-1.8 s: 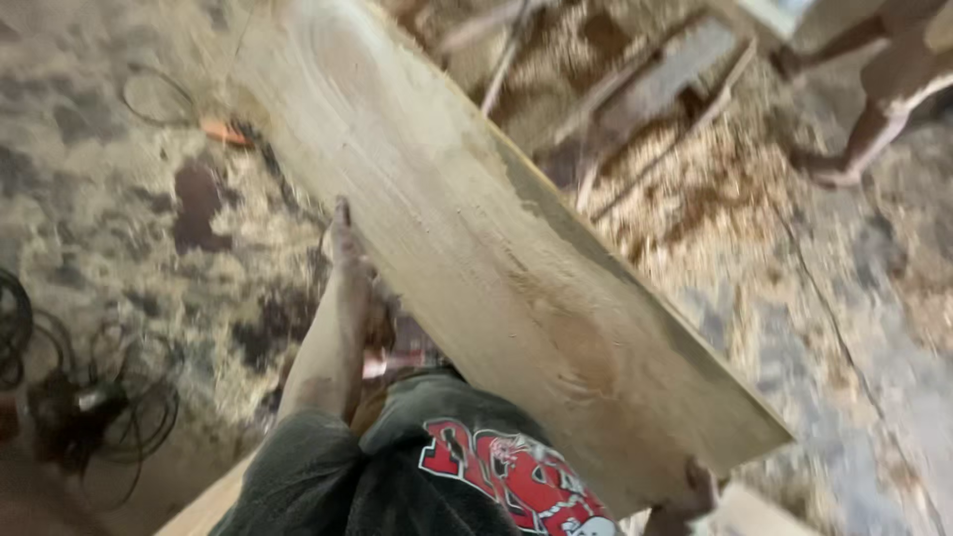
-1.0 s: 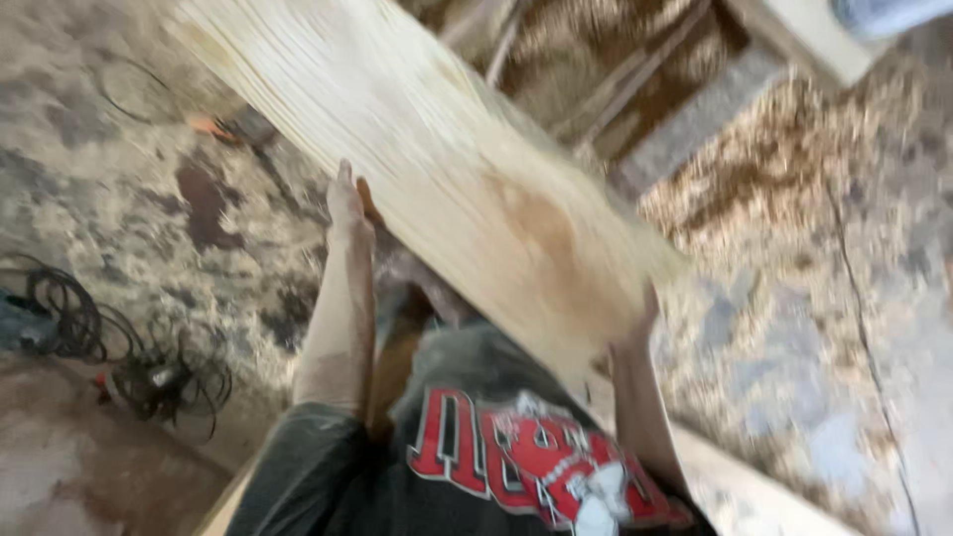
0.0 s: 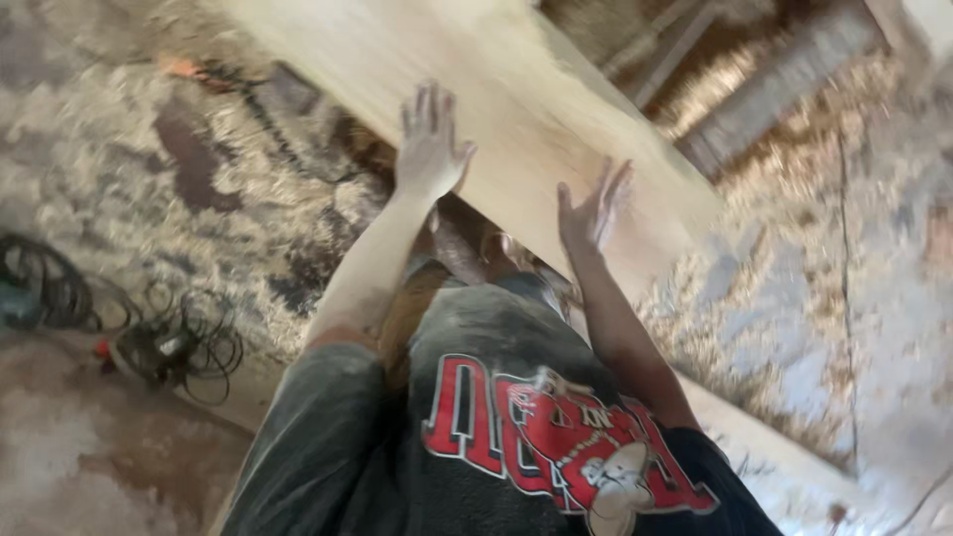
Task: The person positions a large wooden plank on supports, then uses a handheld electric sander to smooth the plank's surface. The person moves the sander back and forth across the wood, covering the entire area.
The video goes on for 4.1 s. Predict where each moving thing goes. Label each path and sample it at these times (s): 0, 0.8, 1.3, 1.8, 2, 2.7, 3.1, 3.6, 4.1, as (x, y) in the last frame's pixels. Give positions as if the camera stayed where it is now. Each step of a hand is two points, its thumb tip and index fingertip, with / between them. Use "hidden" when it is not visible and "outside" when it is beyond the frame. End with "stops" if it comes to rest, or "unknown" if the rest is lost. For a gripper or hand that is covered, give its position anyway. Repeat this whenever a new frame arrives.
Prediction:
large pale wooden plank: (454, 92) (482, 99) (488, 124) (752, 149) stops
left hand: (477, 142)/(445, 89) (470, 116)/(438, 54) (451, 131)/(420, 76) (401, 196)/(400, 136) (428, 173)/(444, 117) (469, 187)/(522, 162) (500, 176)/(544, 157) (715, 359)/(661, 410) (602, 271)/(579, 281)
right hand: (558, 185)/(612, 153) (558, 203)/(615, 178) (541, 206)/(597, 172) (471, 143)/(517, 109) (492, 168)/(532, 143) (371, 331)/(362, 334) (414, 261)/(409, 262) (475, 250)/(468, 251) (484, 229)/(479, 226)

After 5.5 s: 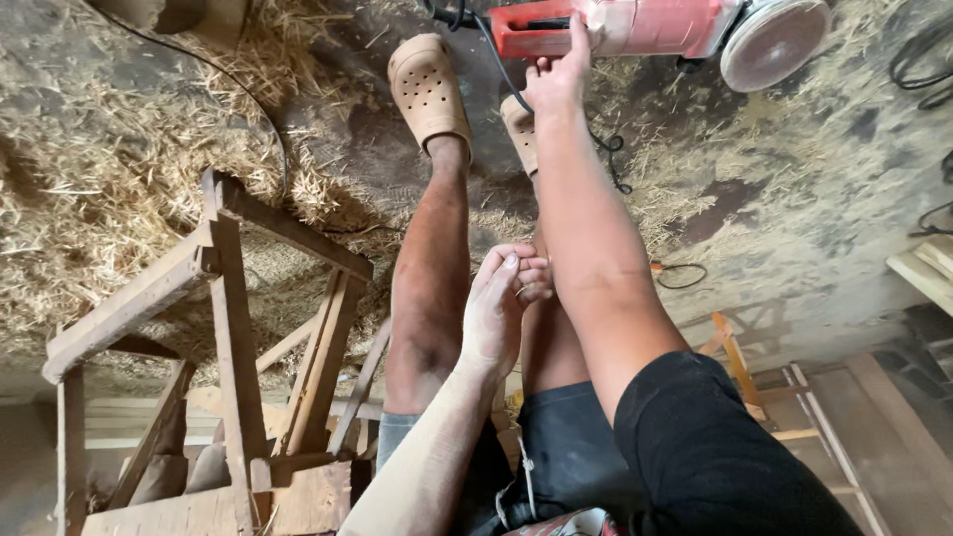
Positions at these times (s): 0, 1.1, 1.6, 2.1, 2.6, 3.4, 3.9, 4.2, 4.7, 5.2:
red electric disc sander: (648, 27) (653, 405) outside outside hidden outside outside outside outside outside
left hand: (512, 257)/(529, 253) (482, 282)/(478, 274) (603, 171)/(588, 125) (599, 211)/(575, 200) (165, 295)/(169, 298) (252, 494)/(247, 492) (331, 458)/(323, 462) (355, 456)/(345, 452) (364, 414)/(361, 412) (359, 442)/(359, 435)
right hand: (583, 8)/(557, 19) (608, 195)/(601, 197) (687, 341)/(681, 314) (745, 272)/(750, 253) (503, 265)/(478, 233) (471, 360)/(458, 325) (509, 345)/(515, 319) (509, 361)/(497, 350) (547, 325)/(562, 311) (582, 284)/(567, 268)

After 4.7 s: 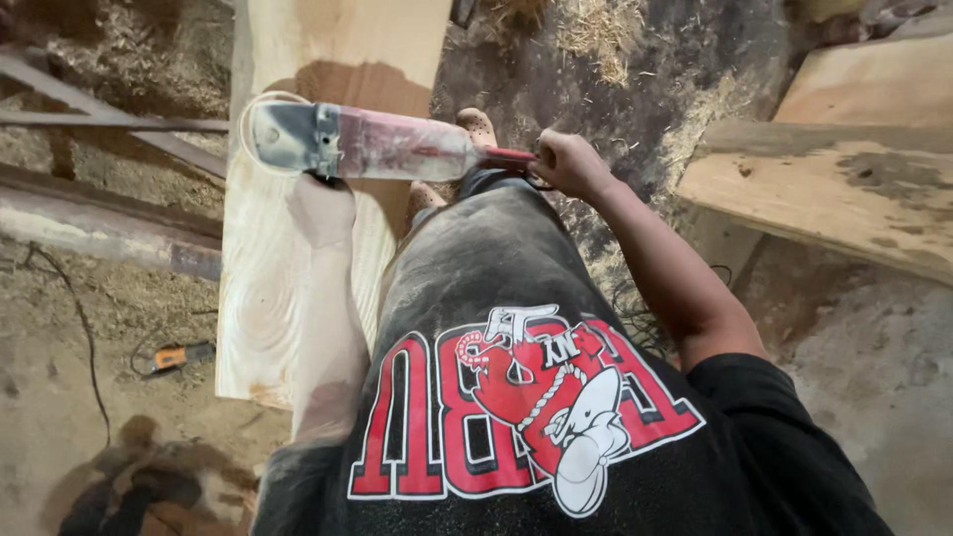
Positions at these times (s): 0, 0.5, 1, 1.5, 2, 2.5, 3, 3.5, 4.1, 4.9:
red electric disc sander: (387, 146) (364, 164) (353, 175) (362, 198) (374, 183) (382, 192) (387, 199) (377, 202) (365, 176) (360, 140)
left hand: (335, 173)/(322, 178) (316, 188)/(309, 192) (308, 192)/(297, 203) (314, 220)/(308, 218) (326, 215)/(318, 204) (337, 212)/(333, 215) (341, 219)/(334, 213) (331, 217)/(322, 205) (320, 188)/(308, 178) (332, 157)/(311, 145)
right hand: (533, 172)/(551, 162) (553, 176)/(543, 170) (517, 180)/(509, 169) (569, 129)/(560, 129) (567, 140)/(586, 136) (652, 242)/(645, 245) (594, 168)/(588, 150) (562, 202)/(548, 209) (629, 254)/(641, 255) (655, 275)/(660, 280)

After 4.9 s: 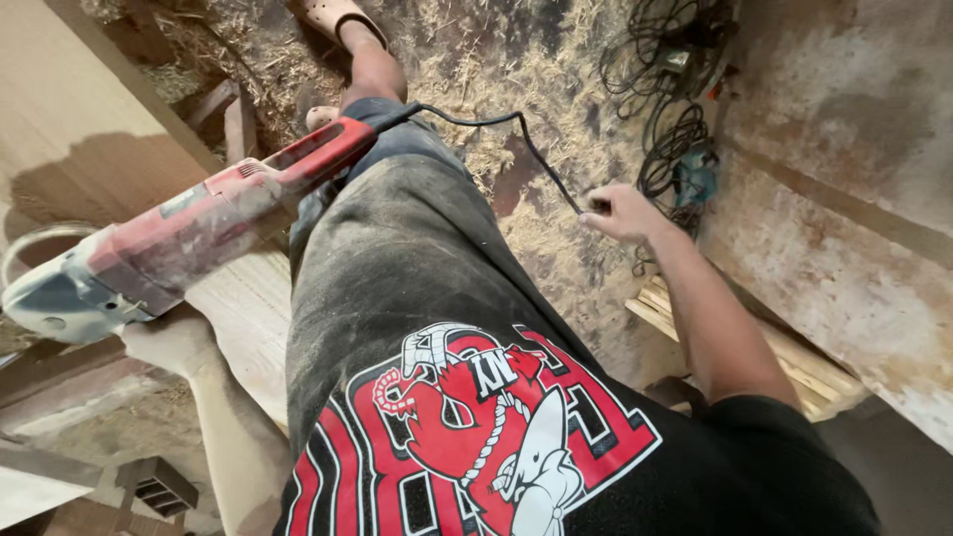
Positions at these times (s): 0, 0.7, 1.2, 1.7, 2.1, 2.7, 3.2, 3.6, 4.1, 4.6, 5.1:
red electric disc sander: (186, 238) (212, 163) (217, 71) (146, 21) (187, 88) outside outside outside outside (158, 68) outside
left hand: (164, 279)/(134, 280) (167, 213)/(147, 199) (157, 141)/(168, 149) (109, 116)/(120, 110) (144, 150)/(154, 152) outside outside outside (64, 36)/(88, 28) (157, 133)/(169, 140) outside
right hand: (587, 219)/(597, 219) (533, 125)/(550, 121) (366, 54)/(356, 30) outside (337, 44)/outside outside outside outside outside outside outside

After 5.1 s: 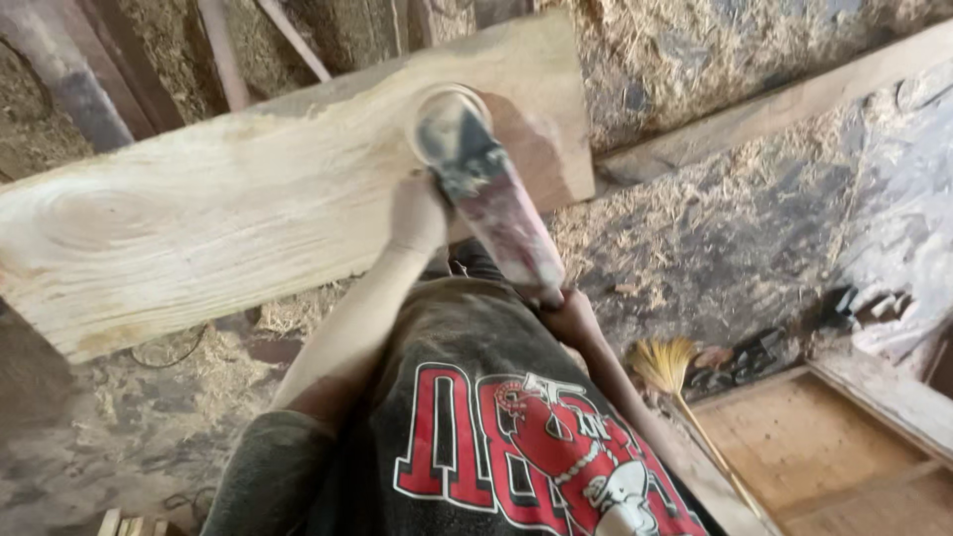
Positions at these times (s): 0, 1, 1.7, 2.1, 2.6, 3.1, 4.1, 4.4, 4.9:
red electric disc sander: (494, 205) (513, 177) (477, 175) (417, 190) (533, 196) (556, 174) (439, 192) (549, 182) (604, 169)
left hand: (448, 190)/(444, 190) (452, 136)/(453, 144) (418, 140)/(416, 153) (365, 172)/(360, 176) (480, 159)/(480, 165) (505, 118)/(500, 125) (388, 175)/(378, 178) (493, 150)/(495, 146) (552, 115)/(551, 122)
right hand: (531, 310)/(543, 309) (528, 293)/(533, 288) (513, 294)/(523, 288) (488, 289)/(503, 285) (557, 310)/(558, 307) (557, 299)/(560, 292) (510, 291)/(523, 283) (572, 306)/(574, 304) (599, 300)/(599, 294)

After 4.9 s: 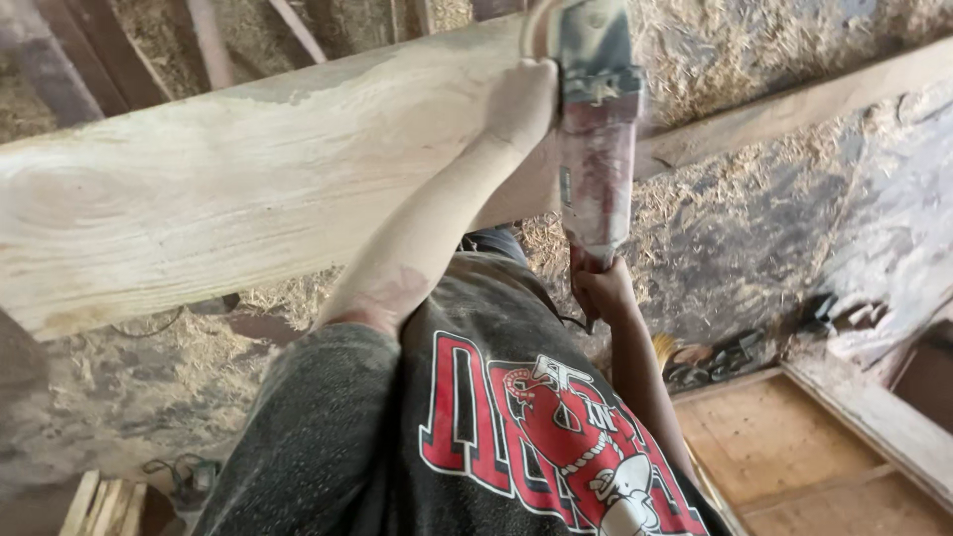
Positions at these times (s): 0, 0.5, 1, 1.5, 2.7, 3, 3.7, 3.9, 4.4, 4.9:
red electric disc sander: (599, 141) (552, 144) (468, 146) (444, 149) (625, 142) (570, 120) (402, 103) (371, 120) (576, 123) (674, 129)
left hand: (550, 76)/(549, 84) (502, 80)/(496, 85) (392, 104)/(401, 100) (380, 126)/(379, 124) (583, 69)/(579, 73) (515, 55)/(513, 65) (334, 66)/(341, 71) (305, 83)/(309, 87) (529, 62)/(527, 65) (651, 36)/(650, 33)
right hand: (578, 278)/(579, 272) (546, 278)/(550, 268) (509, 261)/(516, 248) (517, 268)/(527, 260) (592, 274)/(593, 268) (561, 255)/(561, 255) (466, 228)/(475, 227) (458, 241)/(471, 226) (571, 258)/(581, 258) (629, 259)/(630, 245)

